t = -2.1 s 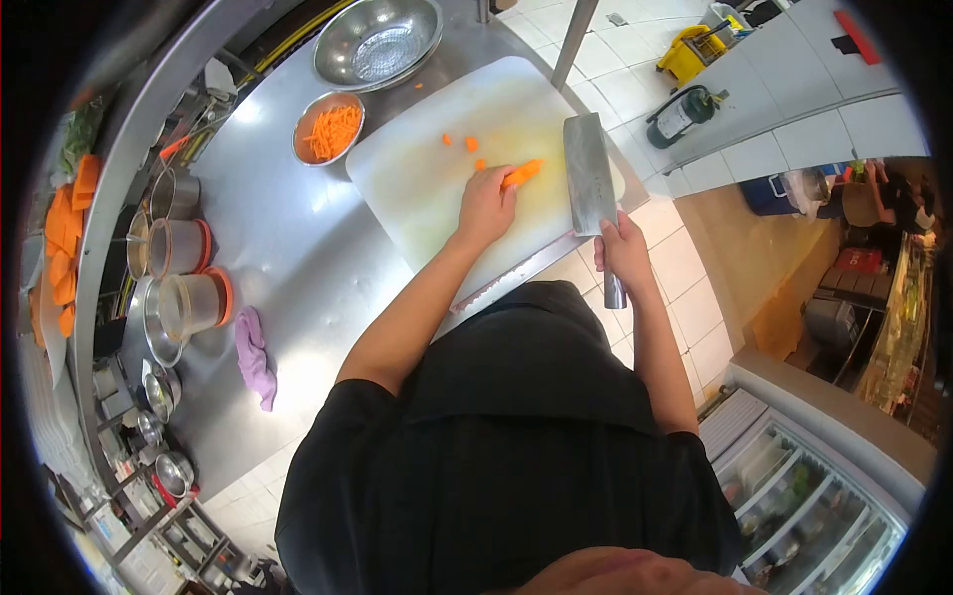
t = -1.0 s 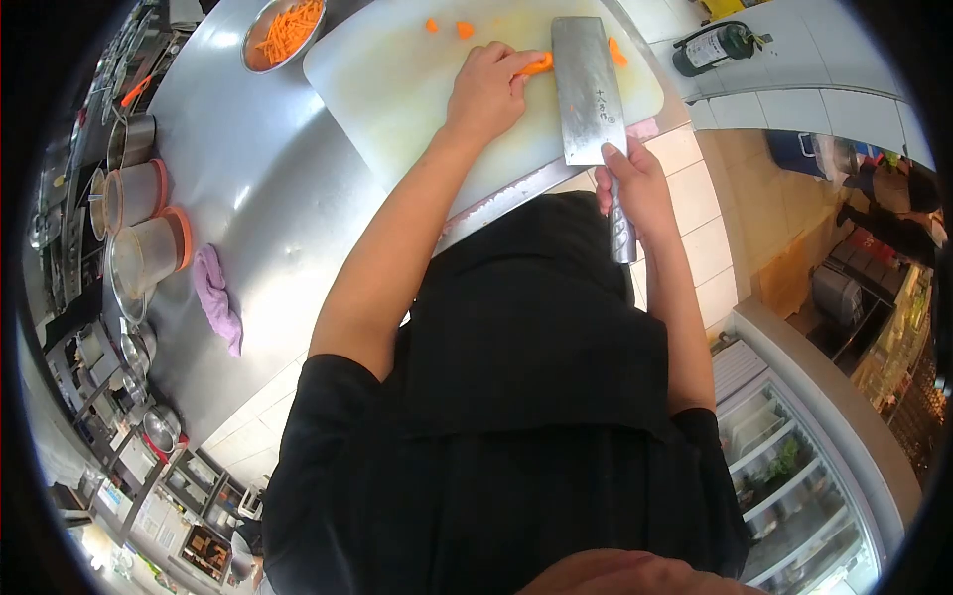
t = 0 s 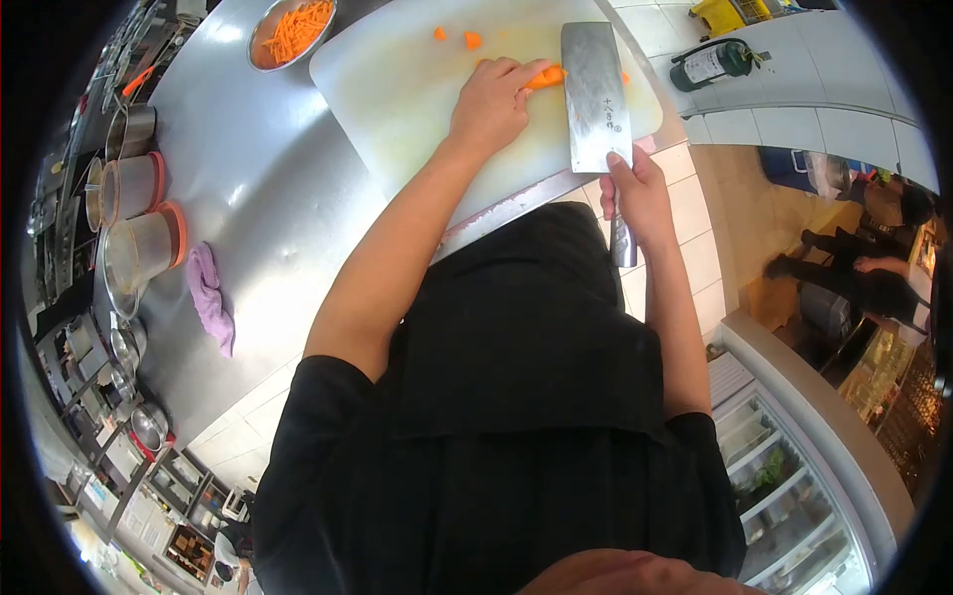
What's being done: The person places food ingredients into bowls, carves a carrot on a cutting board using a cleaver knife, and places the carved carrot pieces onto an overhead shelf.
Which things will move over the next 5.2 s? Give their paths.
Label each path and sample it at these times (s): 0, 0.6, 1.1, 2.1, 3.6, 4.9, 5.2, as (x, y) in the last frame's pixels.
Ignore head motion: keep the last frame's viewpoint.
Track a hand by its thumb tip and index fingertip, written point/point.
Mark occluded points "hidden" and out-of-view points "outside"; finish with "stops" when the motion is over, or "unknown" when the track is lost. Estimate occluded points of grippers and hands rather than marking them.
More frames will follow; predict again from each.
steel cleaver: (599, 112) (589, 106) (596, 102) (627, 91) (607, 121) (639, 111) (632, 103)
left hand: (528, 91)/(547, 67) (526, 91)/(540, 64) (525, 91)/(531, 67) (526, 86)/(520, 61) (547, 109)/(557, 93) (540, 106)/(559, 82) (541, 105)/(554, 81)
right hand: (610, 155)/(600, 157) (601, 149)/(595, 155) (611, 146)/(603, 152) (642, 135)/(633, 141) (636, 195)/(631, 158) (680, 155)/(656, 137) (684, 153)/(658, 133)

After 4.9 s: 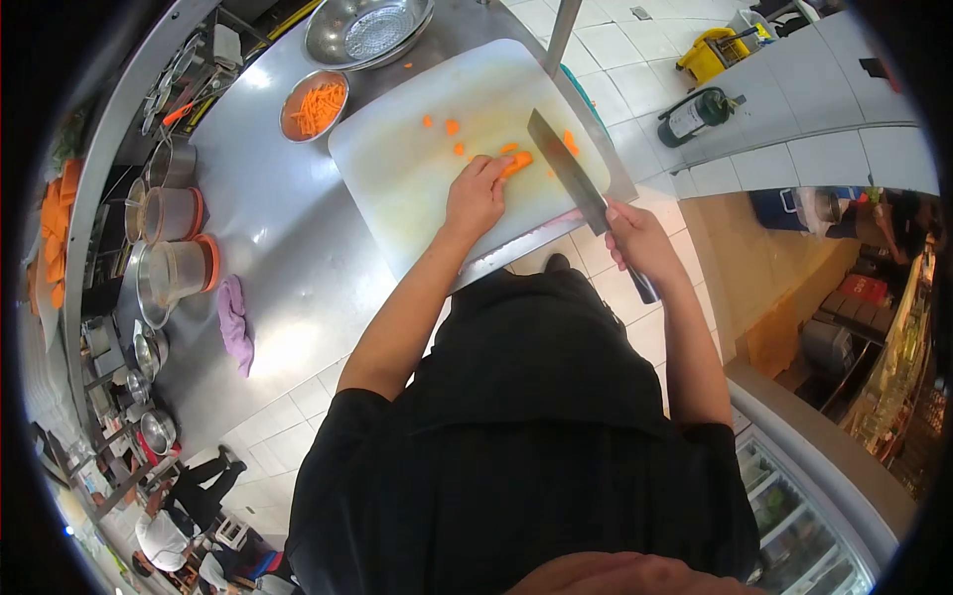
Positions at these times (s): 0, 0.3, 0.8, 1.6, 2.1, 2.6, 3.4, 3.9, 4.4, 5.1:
steel cleaver: (573, 180) (564, 174) (561, 176) (567, 174) (581, 166) (584, 146) (582, 171) (608, 187) (597, 188) (579, 181)
left hand: (499, 182)/(512, 162) (500, 182)/(508, 161) (500, 180)/(507, 160) (492, 169)/(485, 143) (494, 172)/(489, 145) (504, 133)/(497, 125) (522, 111)/(532, 104) (531, 116)/(528, 106) (541, 129)/(541, 123) (496, 165)/(495, 149)
right hand: (607, 213)/(591, 199) (608, 211)/(590, 196) (600, 210)/(586, 196) (600, 204)/(586, 189) (604, 215)/(596, 191) (611, 208)/(597, 182) (616, 231)/(594, 194) (623, 257)/(609, 220) (608, 256)/(599, 223) (577, 221)/(580, 197)

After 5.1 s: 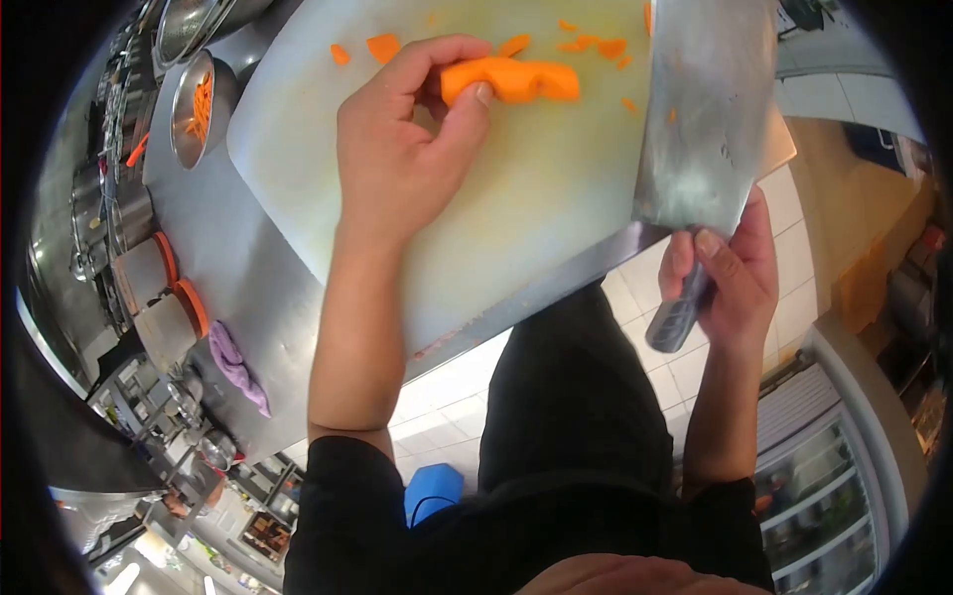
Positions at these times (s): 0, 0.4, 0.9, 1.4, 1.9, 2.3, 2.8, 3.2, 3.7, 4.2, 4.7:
steel cleaver: (706, 126) (670, 110) (664, 155) (657, 165) (637, 144) (597, 137) (549, 149) (571, 123) (692, 144) (580, 139) (587, 136)
notched carrot piece: (511, 80) (518, 104) (522, 121) (515, 120) (511, 121) (530, 112) (541, 105) (535, 116) (520, 93) (520, 103) (522, 103)
left hand: (491, 102)/(479, 65) (485, 138)/(497, 85) (507, 148)/(522, 95) (511, 146)/(516, 98) (510, 139)/(523, 98) (507, 139)/(515, 104) (508, 140)/(522, 95) (516, 141)/(520, 106) (507, 120)/(499, 87) (511, 131)/(517, 96) (511, 128)/(515, 95)
right hand: (708, 232)/(708, 162) (663, 216)/(693, 130) (689, 266)/(736, 146) (684, 276)/(724, 158) (694, 251)/(710, 127) (680, 331)/(659, 223) (655, 355)/(612, 277) (645, 342)/(631, 228) (704, 325)/(761, 198) (671, 342)/(637, 245) (676, 333)/(645, 230)

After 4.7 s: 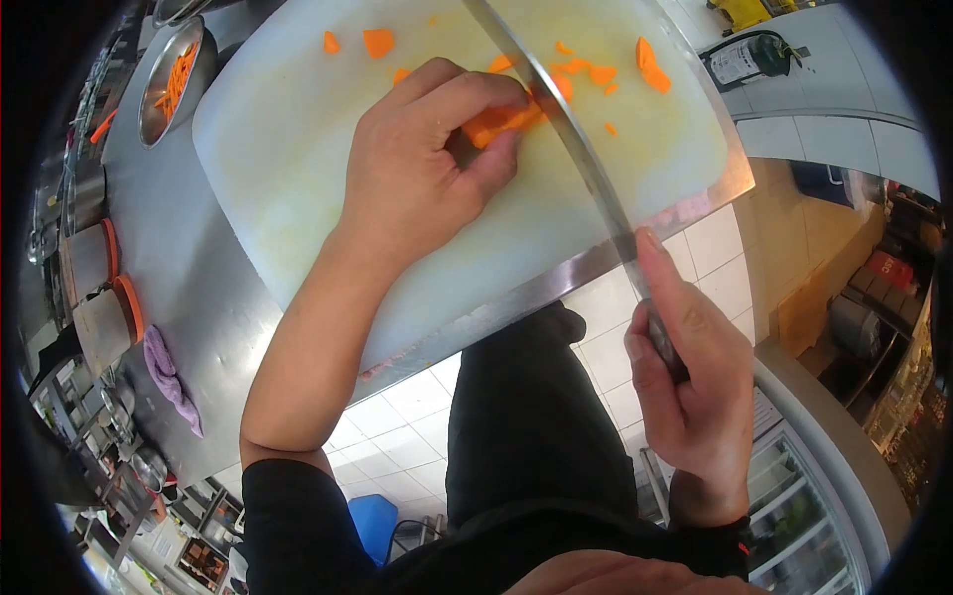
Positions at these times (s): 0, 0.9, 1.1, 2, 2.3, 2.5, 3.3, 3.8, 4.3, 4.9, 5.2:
steel cleaver: (579, 149) (638, 162) (635, 162) (642, 149) (602, 142) (576, 140) (695, 132) (666, 157) (668, 159) (651, 170) (624, 175)
notched carrot piece: (517, 112) (514, 106) (513, 107) (516, 108) (515, 115) (507, 116) (515, 102) (509, 86) (500, 80) (503, 80) (496, 85)
left hand: (499, 136)/(510, 103) (495, 126)/(502, 96) (496, 127)/(504, 98) (496, 129)/(508, 100) (497, 138)/(514, 104) (499, 142)/(513, 106) (492, 125)/(498, 94) (485, 110)/(490, 76) (486, 104)/(479, 70) (489, 108)/(473, 69) (474, 114)/(470, 73)
right hand: (651, 345)/(633, 240) (676, 306)/(700, 209) (672, 307)/(695, 213) (681, 295)/(695, 186) (655, 333)/(668, 219) (645, 334)/(638, 228) (704, 319)/(745, 197) (710, 321)/(727, 208) (697, 322)/(721, 212) (679, 333)/(701, 222) (670, 347)/(693, 229)

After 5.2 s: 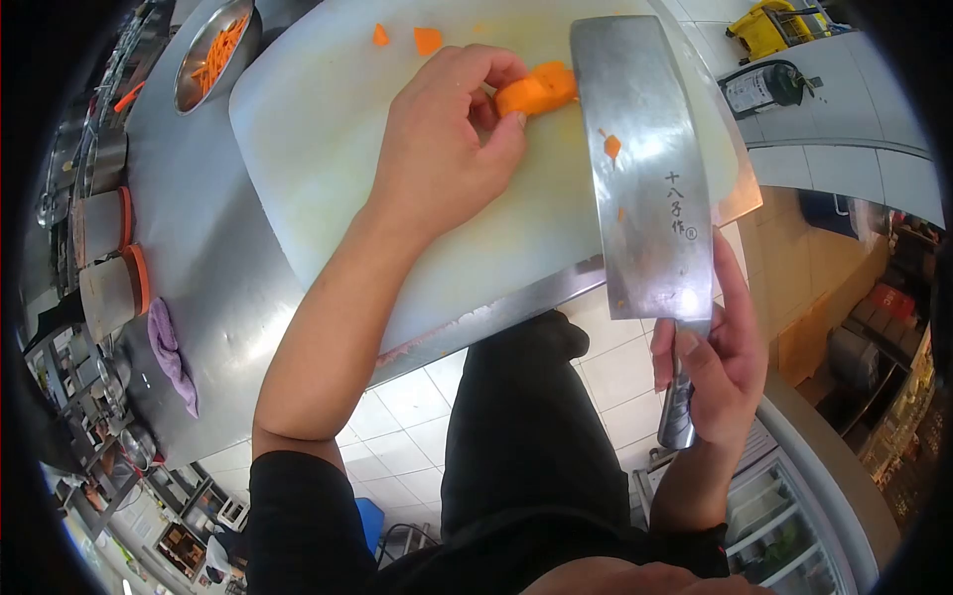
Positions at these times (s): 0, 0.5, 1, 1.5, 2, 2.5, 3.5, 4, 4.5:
steel cleaver: (646, 181) (729, 172) (718, 193) (642, 173) (642, 176) (625, 160) (578, 168) (571, 149) (829, 253)
notched carrot piece: (538, 91) (543, 98) (550, 101) (550, 107) (553, 109) (546, 113) (589, 100) (598, 95) (580, 82)
left hand: (515, 114)/(516, 77) (522, 109)/(511, 86) (525, 123)/(533, 88) (522, 124)/(527, 88) (531, 136)/(528, 97) (532, 139)/(532, 100) (538, 140)/(515, 110) (533, 140)/(518, 117) (531, 67)/(611, 52)
right hand: (682, 341)/(706, 235) (699, 362)/(751, 258) (703, 363)/(734, 266) (665, 345)/(690, 247) (663, 349)/(693, 251) (660, 326)/(682, 224) (642, 390)/(641, 290) (649, 365)/(636, 267) (772, 448)/(830, 330)

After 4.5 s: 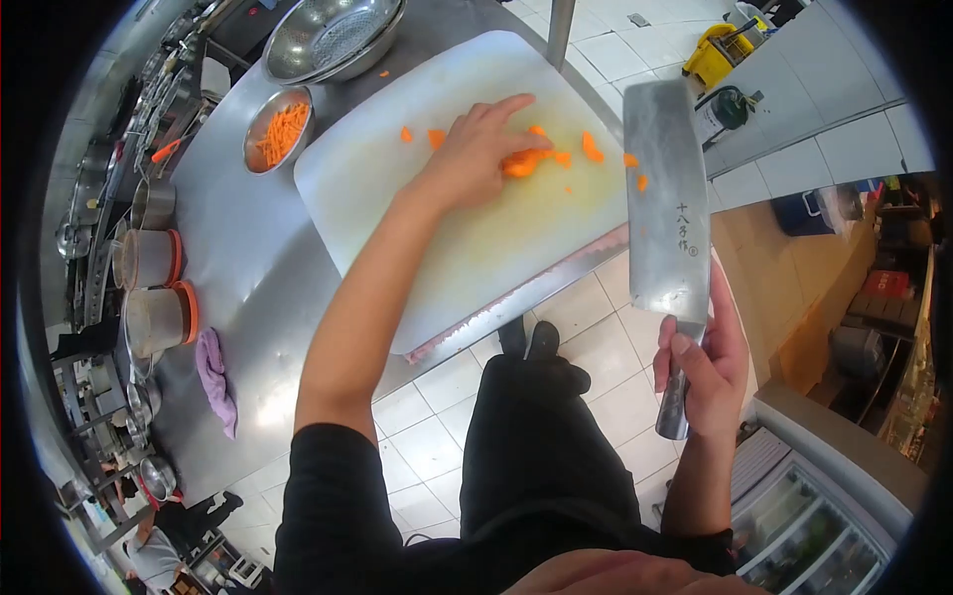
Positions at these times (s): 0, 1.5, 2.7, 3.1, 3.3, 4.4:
steel cleaver: (669, 211) (582, 194) (607, 187) (566, 203) (563, 204) (601, 196)
notched carrot piece: (524, 161) (525, 176) (532, 166) (519, 179) (511, 180) (538, 178)
left hand: (496, 156)/(539, 138) (524, 185)/(520, 168) (514, 179)/(527, 162) (515, 190)/(536, 167) (516, 191)/(535, 168) (516, 192)/(538, 181)
right hand: (675, 341)/(698, 259) (616, 289)/(623, 226) (617, 296)/(631, 233) (621, 316)/(603, 264) (622, 318)/(601, 264) (650, 303)/(636, 234)

